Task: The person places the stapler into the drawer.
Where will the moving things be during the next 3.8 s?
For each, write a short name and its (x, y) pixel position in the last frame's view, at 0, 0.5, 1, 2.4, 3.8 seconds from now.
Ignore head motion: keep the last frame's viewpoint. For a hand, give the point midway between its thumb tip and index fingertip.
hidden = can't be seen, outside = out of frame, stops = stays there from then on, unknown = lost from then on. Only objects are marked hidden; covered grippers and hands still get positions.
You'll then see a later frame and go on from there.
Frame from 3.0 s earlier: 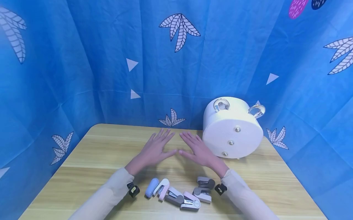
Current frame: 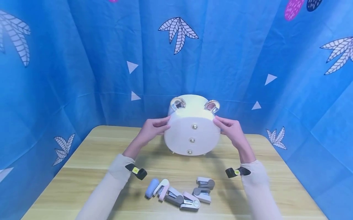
white round drawer organizer with ears: (192, 125) (178, 124) stops
white arched drawer with knob: (194, 126) (180, 124) (178, 124) (179, 124) (177, 128)
white rectangular drawer with knob: (192, 140) (178, 138) (176, 138) (173, 139) (173, 139)
left hand: (168, 122) (154, 121) (152, 120) (159, 105) (159, 106)
right hand: (213, 119) (198, 117) (196, 117) (182, 129) (175, 132)

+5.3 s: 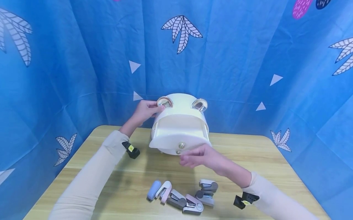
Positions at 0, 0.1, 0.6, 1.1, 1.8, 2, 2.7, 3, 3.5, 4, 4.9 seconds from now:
gray and white mini stapler: (208, 185) (208, 185) (208, 185) (208, 185) (216, 180) (221, 170) (212, 127) (203, 128) (197, 129) stops
right hand: (180, 159) (184, 165) (206, 178) (206, 183) (216, 182) (219, 172) (210, 128) (202, 130) (195, 131) (197, 130) (212, 155)

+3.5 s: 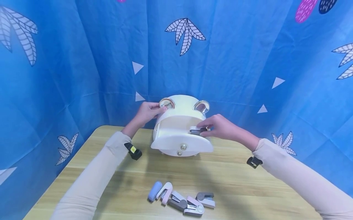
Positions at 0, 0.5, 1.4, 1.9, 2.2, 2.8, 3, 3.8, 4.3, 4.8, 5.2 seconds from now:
gray and white mini stapler: (206, 200) (206, 200) (206, 200) (206, 200) (206, 200) (207, 198) (211, 194) (220, 128) (198, 116) (182, 125) (177, 129)
right hand: (197, 133) (199, 132) (213, 156) (208, 189) (204, 203) (205, 201) (210, 196) (219, 129) (197, 118) (180, 126) (179, 131)

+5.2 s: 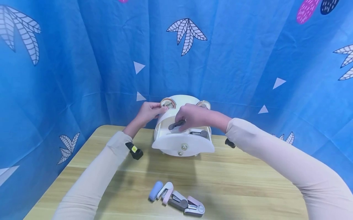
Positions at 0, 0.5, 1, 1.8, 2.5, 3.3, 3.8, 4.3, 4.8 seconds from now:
white arched drawer with knob: (184, 140) (184, 140) (184, 140) (184, 140) (184, 140) (183, 135) (183, 130) (184, 126) (184, 126)
right hand: (179, 130) (175, 132) (178, 130) (182, 126) (183, 157) (178, 145) (179, 137) (180, 131) (180, 130)

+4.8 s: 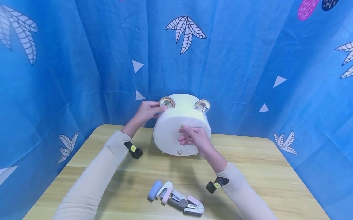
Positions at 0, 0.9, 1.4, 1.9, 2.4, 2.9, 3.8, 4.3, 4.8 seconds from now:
white rectangular drawer with knob: (181, 140) (181, 140) (181, 140) (181, 141) (181, 144) (182, 148) stops
right hand: (179, 129) (181, 144) (179, 141) (177, 144) (177, 153) (178, 161) (178, 167) (185, 185) (190, 206)

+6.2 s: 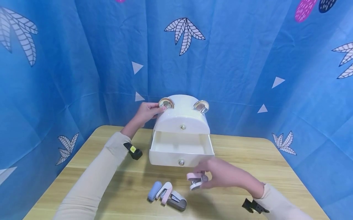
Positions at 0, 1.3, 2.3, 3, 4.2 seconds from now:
pink and gray mini stapler: (197, 180) (198, 145) (196, 148) stops
right hand: (196, 184) (198, 149) (191, 149) (187, 148) (177, 192)

